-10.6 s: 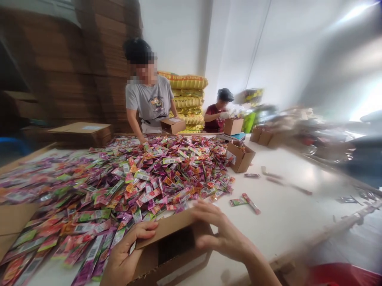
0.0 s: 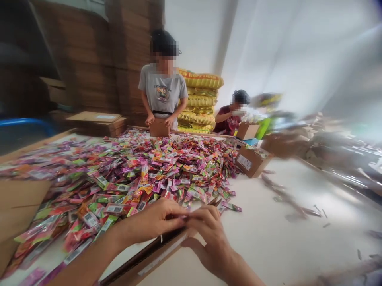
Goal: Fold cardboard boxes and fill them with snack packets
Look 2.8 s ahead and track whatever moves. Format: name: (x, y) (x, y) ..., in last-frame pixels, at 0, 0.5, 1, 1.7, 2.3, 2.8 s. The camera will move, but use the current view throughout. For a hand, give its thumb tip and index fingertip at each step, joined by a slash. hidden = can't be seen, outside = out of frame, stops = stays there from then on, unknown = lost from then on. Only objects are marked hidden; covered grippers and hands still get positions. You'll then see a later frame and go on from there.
brown cardboard box with white label: (158, 250) (169, 251) (185, 245) (200, 251) (201, 245) (208, 256)
left hand: (184, 223)/(191, 222) (182, 221)/(181, 226) (183, 205)/(182, 206) (177, 211)/(183, 193) (186, 223)/(184, 205) (192, 255)/(189, 231)
right hand: (186, 237)/(185, 227) (192, 248)/(202, 247) (200, 267)/(214, 268) (216, 276)/(235, 272) (234, 283)/outside (229, 239)/(225, 214)

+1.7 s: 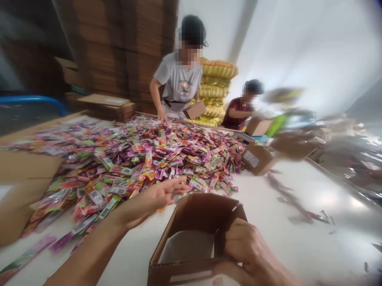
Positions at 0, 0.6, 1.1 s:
brown cardboard box with white label: (197, 242) (198, 237) (204, 247)
left hand: (176, 202)/(184, 183) (184, 213)/(184, 195) (188, 244)/(187, 221)
right hand: (211, 270)/(231, 268) (231, 283)/outside (227, 234)/(225, 208)

